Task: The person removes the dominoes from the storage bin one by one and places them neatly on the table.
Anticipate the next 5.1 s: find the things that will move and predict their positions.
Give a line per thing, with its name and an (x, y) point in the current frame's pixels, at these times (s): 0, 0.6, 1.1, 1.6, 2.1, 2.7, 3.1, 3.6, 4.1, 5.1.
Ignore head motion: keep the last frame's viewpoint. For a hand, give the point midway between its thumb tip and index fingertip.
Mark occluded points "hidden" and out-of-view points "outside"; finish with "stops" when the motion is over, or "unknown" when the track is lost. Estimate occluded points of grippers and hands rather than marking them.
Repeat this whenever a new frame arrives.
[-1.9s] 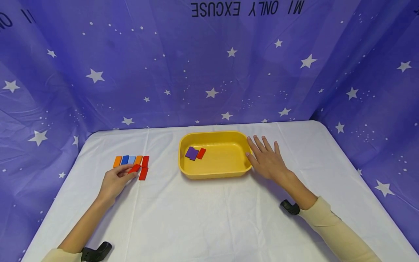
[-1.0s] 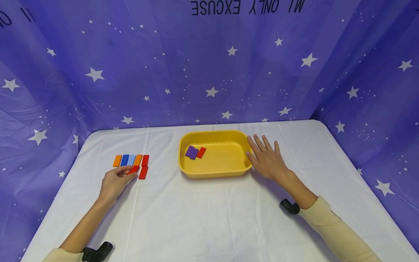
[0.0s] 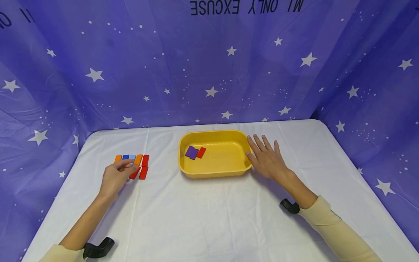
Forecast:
red domino: (201, 152) (201, 152) (201, 152) (201, 152) (202, 151) (203, 152) (205, 154) (207, 153) (208, 150) (180, 148)
left hand: (133, 164) (170, 154) (199, 150) (204, 150) (203, 150) (203, 154) (204, 156) (207, 155) (209, 152) (180, 150)

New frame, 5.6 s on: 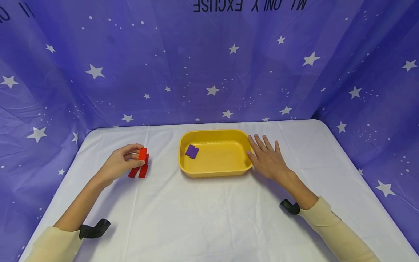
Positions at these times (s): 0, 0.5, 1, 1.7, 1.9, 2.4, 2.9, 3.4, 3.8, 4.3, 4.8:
red domino: (143, 154) (125, 165) (126, 169) stops
left hand: (142, 155) (124, 166) (125, 169) (126, 172) (126, 171) (127, 164) (166, 150) (196, 151) (198, 150) (197, 156) (198, 156)

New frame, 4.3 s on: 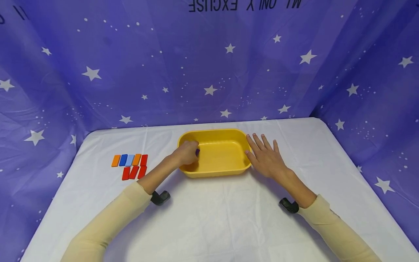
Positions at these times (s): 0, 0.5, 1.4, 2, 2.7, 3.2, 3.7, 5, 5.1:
purple domino: hidden hidden (198, 153) (196, 147) (183, 145) (179, 149) (168, 148) (117, 172) (117, 172)
left hand: (195, 156) (196, 156) (197, 154) (197, 148) (185, 144) (179, 147) (169, 146) (118, 168) (118, 168)

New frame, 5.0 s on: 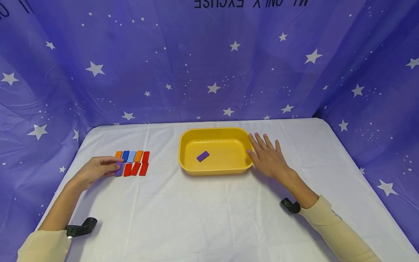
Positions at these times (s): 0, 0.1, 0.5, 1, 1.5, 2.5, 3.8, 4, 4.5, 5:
purple domino: (203, 156) (203, 156) (203, 156) (203, 156) (203, 156) (204, 156) (207, 156) (208, 155) (208, 153) (193, 148)
left hand: (120, 164) (120, 165) (120, 164) (120, 159) (163, 150) (204, 158) (207, 158) (208, 157) (208, 154) (193, 151)

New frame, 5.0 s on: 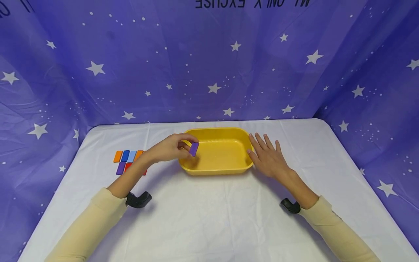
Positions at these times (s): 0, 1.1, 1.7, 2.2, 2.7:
purple domino: (194, 148) (122, 162) (112, 169) stops
left hand: (193, 151) (121, 164) (111, 169) stops

